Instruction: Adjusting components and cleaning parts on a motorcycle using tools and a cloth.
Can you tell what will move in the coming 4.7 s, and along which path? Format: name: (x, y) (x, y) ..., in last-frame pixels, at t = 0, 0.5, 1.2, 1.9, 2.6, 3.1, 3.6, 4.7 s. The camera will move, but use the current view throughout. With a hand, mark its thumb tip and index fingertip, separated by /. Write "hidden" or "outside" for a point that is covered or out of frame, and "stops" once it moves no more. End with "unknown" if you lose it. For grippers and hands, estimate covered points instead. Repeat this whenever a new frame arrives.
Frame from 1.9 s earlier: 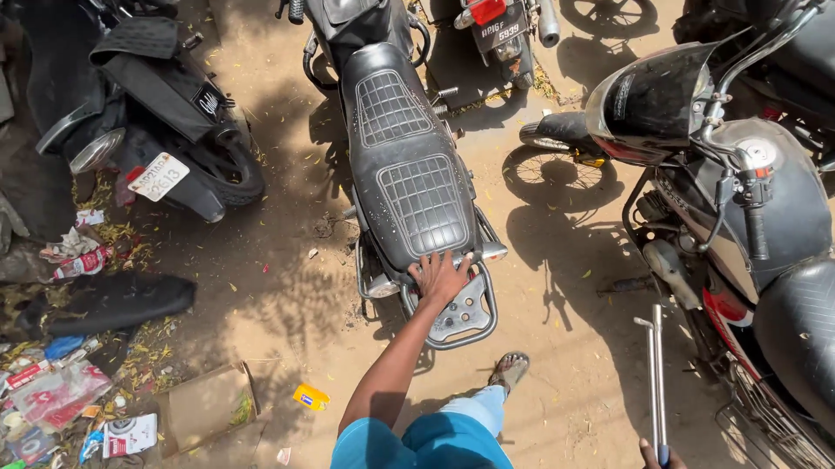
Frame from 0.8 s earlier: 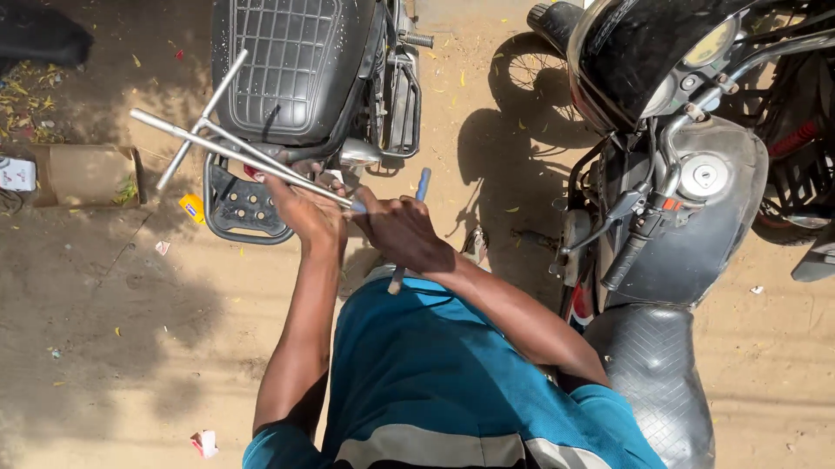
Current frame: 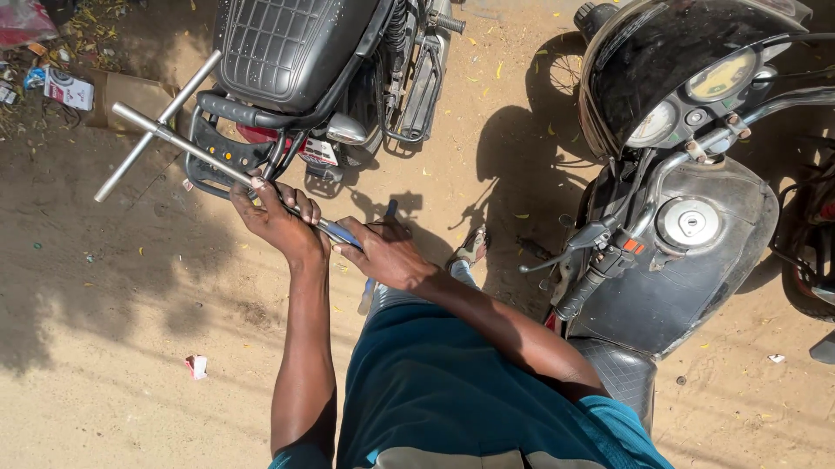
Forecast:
pair of steel T-handle socket wrenches: (245, 181) (234, 187) (210, 220) (115, 464) outside outside outside outside
left hand: (258, 180)/(256, 175) (246, 187)/(248, 181) (198, 226)/(214, 219) outside/(78, 461) outside outside unknown
right hand: (340, 251)/(343, 229) (339, 251)/(343, 222) (332, 280)/(338, 250) outside/(268, 423) outside outside outside (74, 4)/(108, 20)

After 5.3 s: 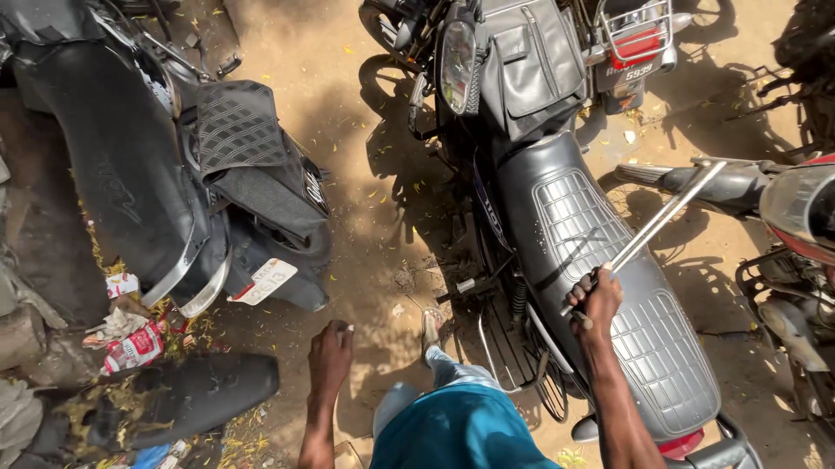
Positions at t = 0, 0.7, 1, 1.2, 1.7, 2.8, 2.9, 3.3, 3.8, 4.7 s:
pair of steel T-handle socket wrenches: (646, 233) (627, 85) (603, 35) (600, 34) (548, 45) (550, 19) (550, 18) (580, 30) (605, 17) hidden
left hand: (346, 326)/(342, 325) (359, 231)/(358, 221) (345, 197)/(344, 189) (346, 191)/(345, 185) (374, 170)/(369, 157) (403, 136)/(401, 124) (390, 145)/(386, 133) (372, 182)/(366, 171) (334, 182)/(319, 164) (201, 203)/(187, 183)
right hand: (605, 263)/(595, 274) (593, 140)/(591, 161) (589, 79)/(584, 99) (596, 65)/(587, 85) (554, 79)/(559, 90) (555, 64)/(576, 45) (556, 63)/(576, 43) (579, 88)/(604, 64) (569, 236)/(584, 221) (540, 294)/(547, 282)

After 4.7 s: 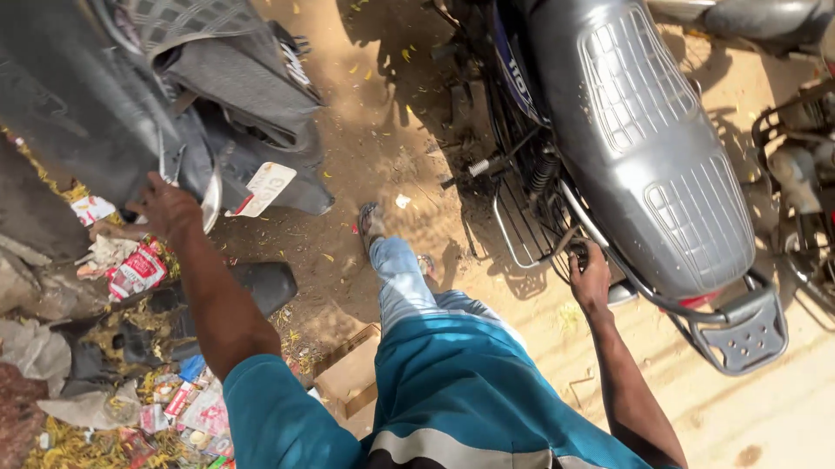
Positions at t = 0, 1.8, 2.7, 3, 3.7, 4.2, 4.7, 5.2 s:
green-handled screwdriver: hidden (461, 114) (458, 131) (437, 122) (411, 142) (410, 144) (423, 131) (405, 123)
dirty brown rag: hidden (485, 114) (485, 114) (485, 114) (485, 114) (461, 101) (475, 92) (407, 124)
right hand: (573, 253)/(580, 239) (468, 161)/(468, 156) (455, 135)/(460, 129) (437, 128)/(440, 129) (457, 140)/(454, 130) (471, 95)/(470, 88) (492, 75)/(491, 77) (414, 111)/(420, 110)

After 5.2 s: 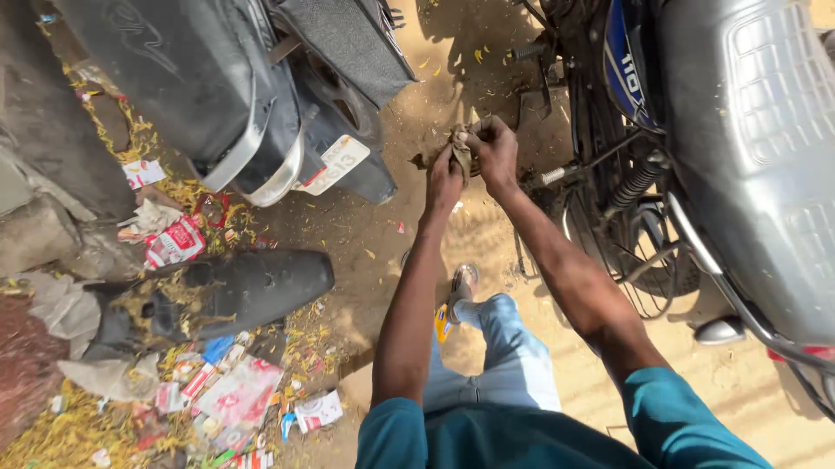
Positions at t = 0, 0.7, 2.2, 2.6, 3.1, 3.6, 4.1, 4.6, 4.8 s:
green-handled screwdriver: (451, 150) (403, 129) (299, 130) (308, 152) (363, 101) (328, 96) (337, 92) (318, 105) (319, 98)
dirty brown rag: (457, 150) (430, 120) (439, 76) (435, 80) (377, 124) (363, 107) (377, 109) (373, 121) (401, 106)
left hand: (458, 163)/(459, 146) (403, 137)/(402, 124) (304, 130)/(316, 134) (297, 144)/(315, 144) (354, 105)/(372, 103) (326, 96)/(344, 106) (331, 91)/(344, 94) (327, 100)/(334, 99) (323, 99)/(339, 98)
right hand: (467, 136)/(474, 136) (434, 86)/(427, 87) outside/(438, 21) (462, 56)/(449, 14) (404, 110)/(402, 80) (379, 116)/(387, 89) (388, 122)/(392, 96) (378, 102)/(384, 108) (370, 116)/(377, 101)

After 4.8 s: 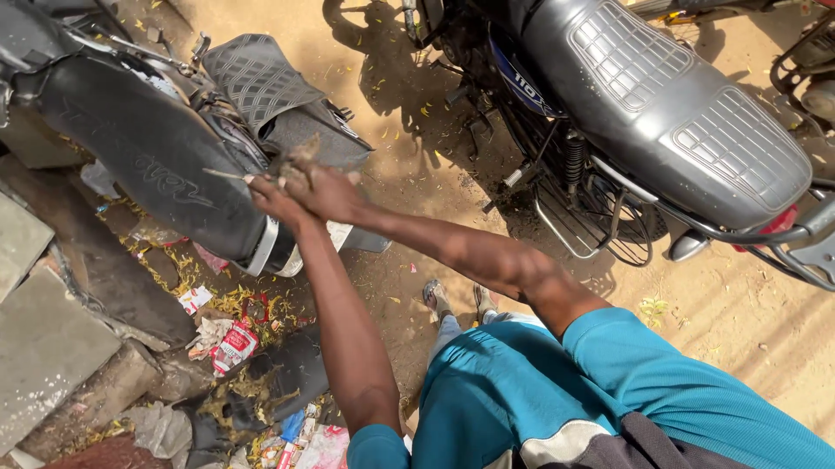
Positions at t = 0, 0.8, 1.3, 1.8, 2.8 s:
green-handled screwdriver: (254, 180) (231, 188) (274, 161) (275, 153) (341, 190)
dirty brown rag: (298, 163) (324, 170) (325, 144) (344, 167) (355, 186)
left hand: (252, 179)/(265, 174) (246, 178)/(252, 171) (288, 163)/(286, 147) (282, 152)/(280, 137) (323, 179)/(326, 169)
right hand: (288, 178)/(292, 165) (319, 162)/(325, 165) (315, 184)/(318, 166) (349, 182)/(339, 173) (353, 155)/(354, 139)

